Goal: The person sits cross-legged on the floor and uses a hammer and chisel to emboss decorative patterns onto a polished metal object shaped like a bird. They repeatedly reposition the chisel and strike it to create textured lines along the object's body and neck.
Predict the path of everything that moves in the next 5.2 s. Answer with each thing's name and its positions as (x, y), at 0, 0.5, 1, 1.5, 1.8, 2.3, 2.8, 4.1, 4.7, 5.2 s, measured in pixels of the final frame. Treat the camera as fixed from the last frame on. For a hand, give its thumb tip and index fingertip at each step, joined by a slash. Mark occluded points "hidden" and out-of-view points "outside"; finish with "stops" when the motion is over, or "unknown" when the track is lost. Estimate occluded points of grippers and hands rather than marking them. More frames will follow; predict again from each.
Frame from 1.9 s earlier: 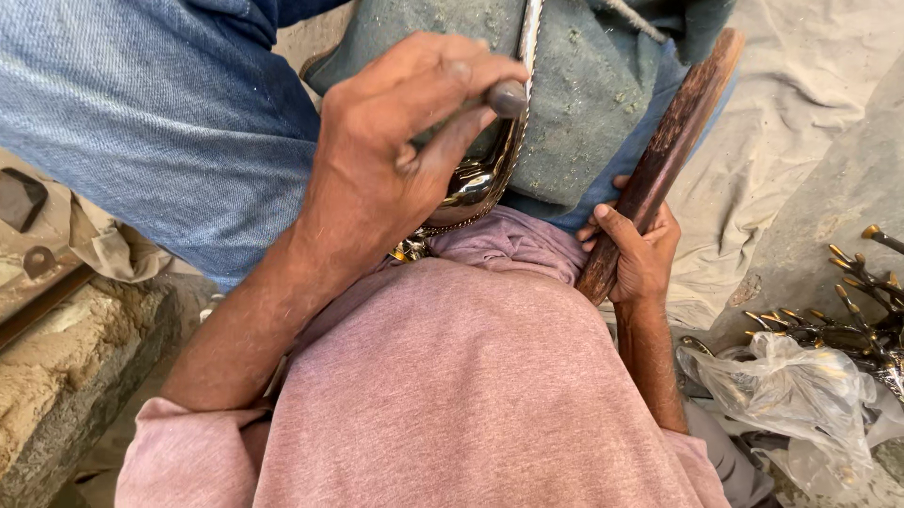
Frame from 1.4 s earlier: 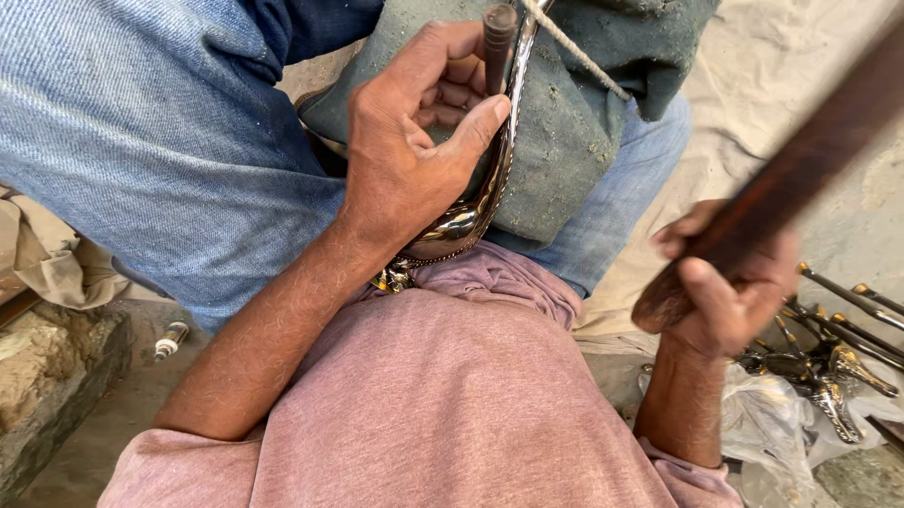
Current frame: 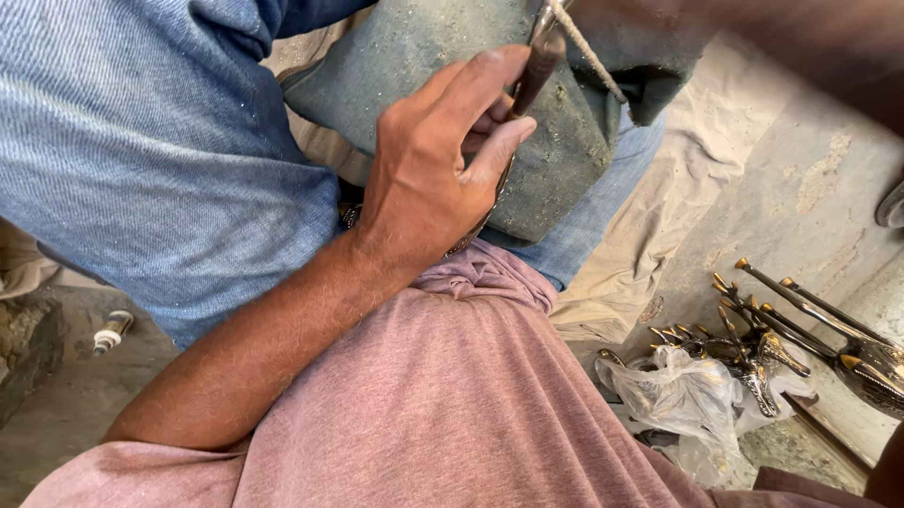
dark wooden mallet stick: (791, 49) (833, 56) (880, 62) (729, 89) (832, 83) (763, 105) (708, 119) (767, 159) (758, 182) (735, 204)
small steel chisel: (534, 78) (523, 84) (514, 100) (517, 108) (510, 121) (515, 132) (512, 139) (512, 167) (519, 201) (512, 197)
left hand: (527, 128)/(521, 64) (527, 133)/(514, 70) (521, 144)/(511, 78) (518, 154)/(509, 85) (518, 159)/(509, 105) (518, 172)/(512, 115) (514, 181)/(509, 123) (515, 206)/(513, 153) (512, 219)/(516, 182) (508, 218)/(512, 181)

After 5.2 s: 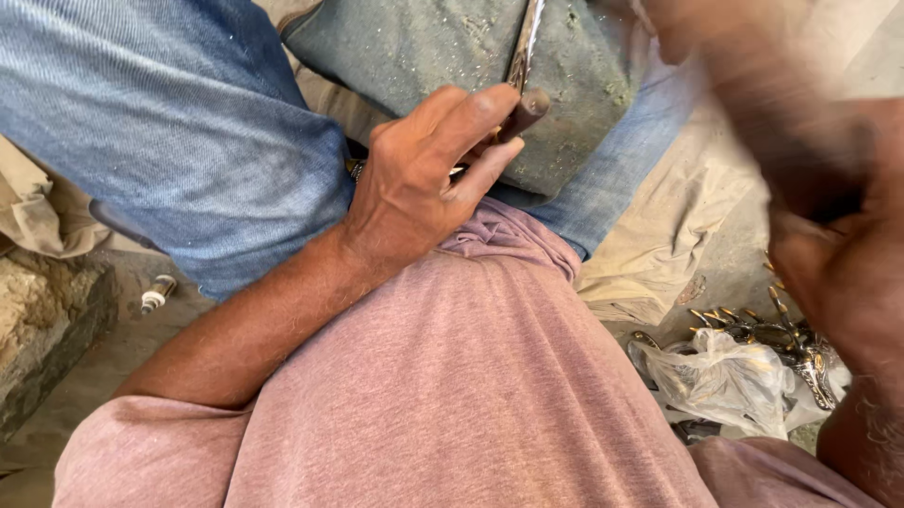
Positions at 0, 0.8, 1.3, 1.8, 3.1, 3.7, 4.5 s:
dark wooden mallet stick: (784, 120) (835, 120) (692, 145) (723, 143) (669, 159) (629, 179) (624, 176)
small steel chisel: (518, 121) (518, 132) (515, 138) (521, 135) (444, 125) (360, 171) (317, 165)
polished long-necked metal bird figurine: (514, 82) (514, 82) (514, 82) (514, 82) (514, 82) (420, 99) (385, 79)
left hand: (517, 149)/(516, 99) (515, 159)/(515, 112) (513, 162)/(516, 112) (515, 169)/(522, 115) (462, 170)/(462, 127) (414, 202)/(402, 148) (368, 164)/(324, 146)
right hand: (786, 155)/(807, 113) (762, 174)/(793, 143) (762, 189)/(772, 163) (763, 202)/(771, 173) (634, 237)/(659, 217) (573, 216)/(587, 212) (570, 216)/(580, 213)

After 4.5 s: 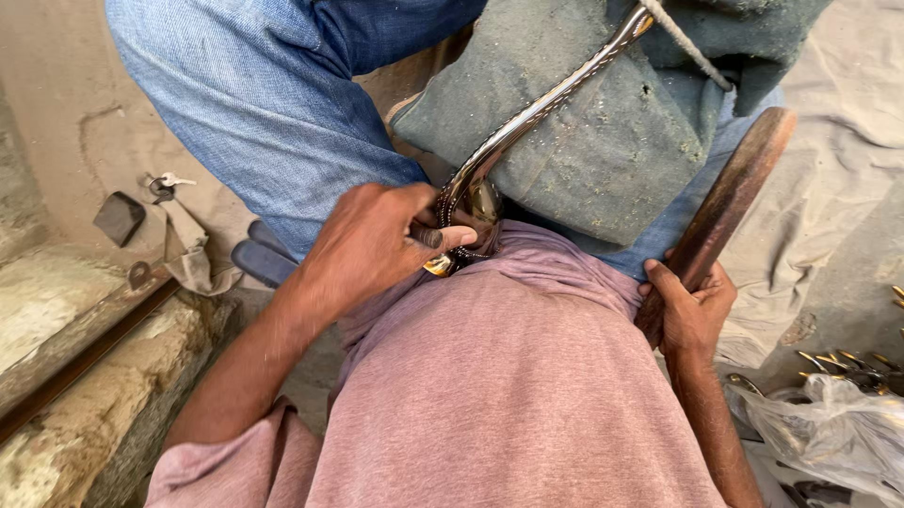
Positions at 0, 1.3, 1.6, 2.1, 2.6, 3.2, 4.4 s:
dark wooden mallet stick: (713, 223) (868, 195) (803, 111) outside (855, 84) outside (864, 138)
small steel chisel: (422, 234) (594, 69) (597, 66) (595, 69) (594, 66) (574, 64) (534, 96)
polished long-necked metal bird figurine: (480, 159) (471, 192) stops
left hand: (466, 232)/(428, 217) (565, 108)/(611, 29) (573, 109)/(612, 27) (569, 110)/(606, 27) (564, 110)/(597, 23) (548, 112)/(573, 29) (522, 136)/(538, 66)
right hand: (654, 263)/(665, 260) (777, 183)/(805, 187) (795, 181)/(841, 188) (792, 171)/(851, 148) (776, 163)/(825, 152) (793, 148)/(832, 139) (746, 185)/(780, 217)

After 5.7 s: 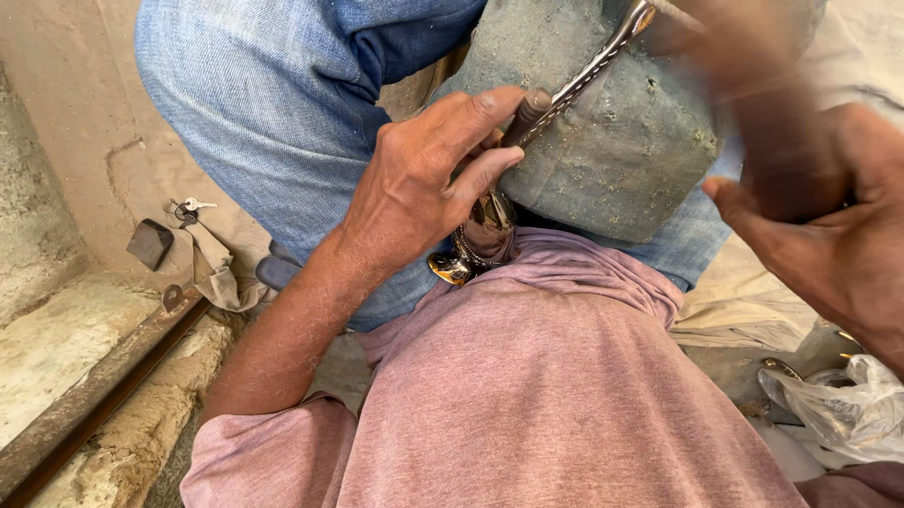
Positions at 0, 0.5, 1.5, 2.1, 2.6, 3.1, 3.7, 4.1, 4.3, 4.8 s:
dark wooden mallet stick: (770, 113) (806, 117) (732, 116) (766, 109) (710, 114) (718, 95) (844, 102) (840, 151) (734, 83) (836, 173)
small steel chisel: (520, 124) (516, 137) (507, 154) (499, 147) (494, 142) (489, 144) (487, 167) (490, 159) (469, 151) (498, 130)
left hand: (522, 159)/(523, 102) (516, 166)/(514, 112) (508, 180)/(507, 130) (503, 178)/(492, 127) (499, 179)/(487, 118) (496, 185)/(482, 129) (491, 200)/(481, 150) (491, 194)/(479, 144) (489, 186)/(475, 131) (510, 168)/(491, 114)
right hand: (740, 202)/(771, 193) (736, 196)/(759, 208) (747, 178)/(773, 210) (758, 199)/(783, 200) (746, 176)/(775, 182) (740, 175)/(777, 185) (745, 175)/(773, 163) (752, 152)/(784, 135) (742, 157)/(775, 138) (739, 203)/(772, 179)

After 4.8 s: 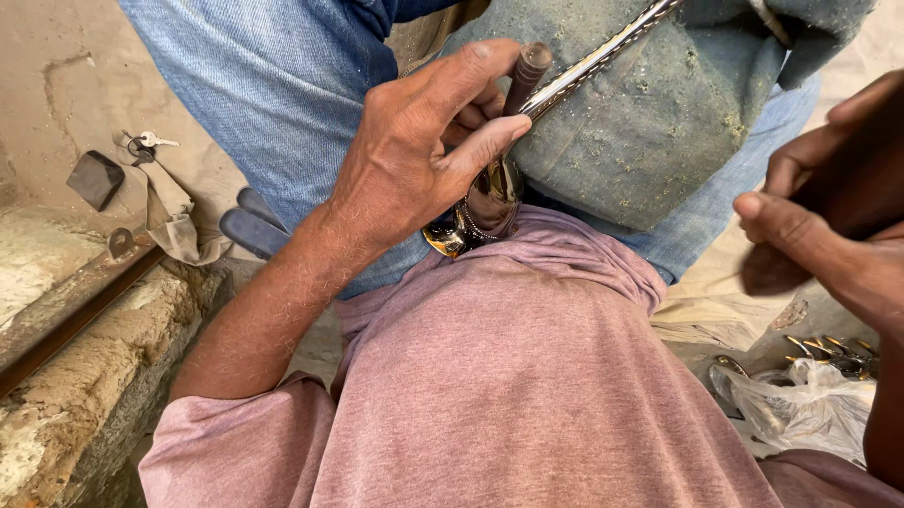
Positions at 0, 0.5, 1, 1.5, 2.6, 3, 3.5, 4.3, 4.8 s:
dark wooden mallet stick: (855, 181) (812, 127) (833, 213) (656, 240) (653, 254) hidden hidden hidden hidden
small steel chisel: (520, 87) (532, 107) (397, 110) (440, 183) hidden hidden (480, 201) (533, 194) (546, 178)
polished long-necked metal bird figurine: (497, 164) (497, 164) (497, 164) (491, 164) (544, 179) (589, 194) (601, 215) (606, 195) (619, 186)
left hand: (525, 134)/(517, 66) (523, 139)/(528, 82) (425, 131)/(422, 116) (500, 221)/(480, 180) (529, 185)/(542, 220) (546, 170)/(578, 217) (528, 219)/(515, 210) (554, 208)/(550, 203) (545, 192)/(575, 153)
right hand: (751, 202)/(785, 181) (730, 232)/(790, 174) (777, 222)/(824, 192) (624, 249)/(674, 199) (619, 268)/(677, 227) (546, 328)/(574, 282) (566, 329)/(597, 295) (538, 365)/(567, 293) (752, 126)/(762, 95)

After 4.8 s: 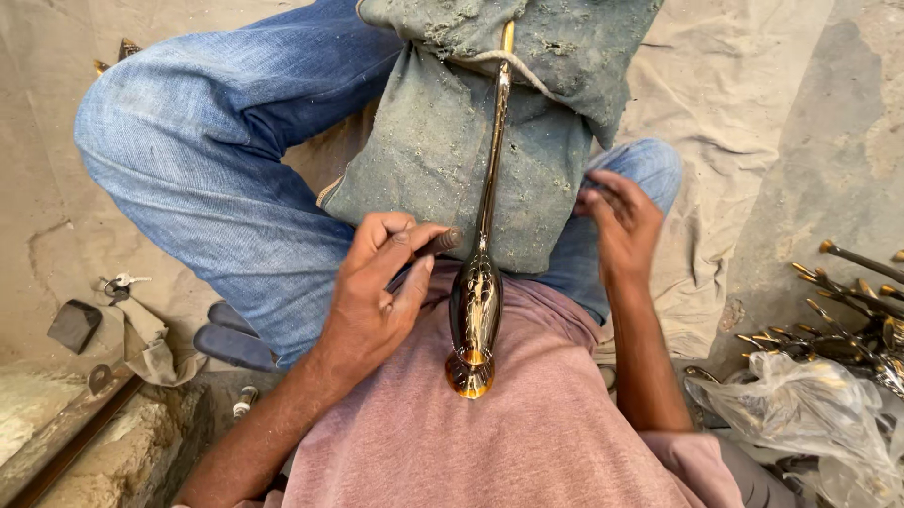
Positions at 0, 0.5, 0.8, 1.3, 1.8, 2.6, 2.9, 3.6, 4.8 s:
dark wooden mallet stick: hidden hidden (618, 224) (780, 202) (811, 56) (868, 63) (759, 88) (854, 69) (842, 65)
small steel chisel: (427, 251) (465, 102) (474, 71) (508, 81) (532, 81) (526, 82) (539, 96) (526, 89) (523, 96)
left hand: (430, 261)/(442, 230) (482, 138)/(469, 94) (487, 105)/(478, 57) (515, 115)/(501, 45) (523, 117)/(517, 57) (518, 124)/(522, 58) (519, 125)/(529, 68) (518, 131)/(518, 63) (515, 138)/(511, 73)
right hand: (585, 180)/(585, 156) (562, 127)/(554, 103) (589, 225)/(598, 194) (709, 224)/(749, 167) (772, 112)/(785, 80) (831, 127)/(841, 99) (823, 150)/(838, 127) (836, 143)/(843, 154) (831, 151)/(842, 165)

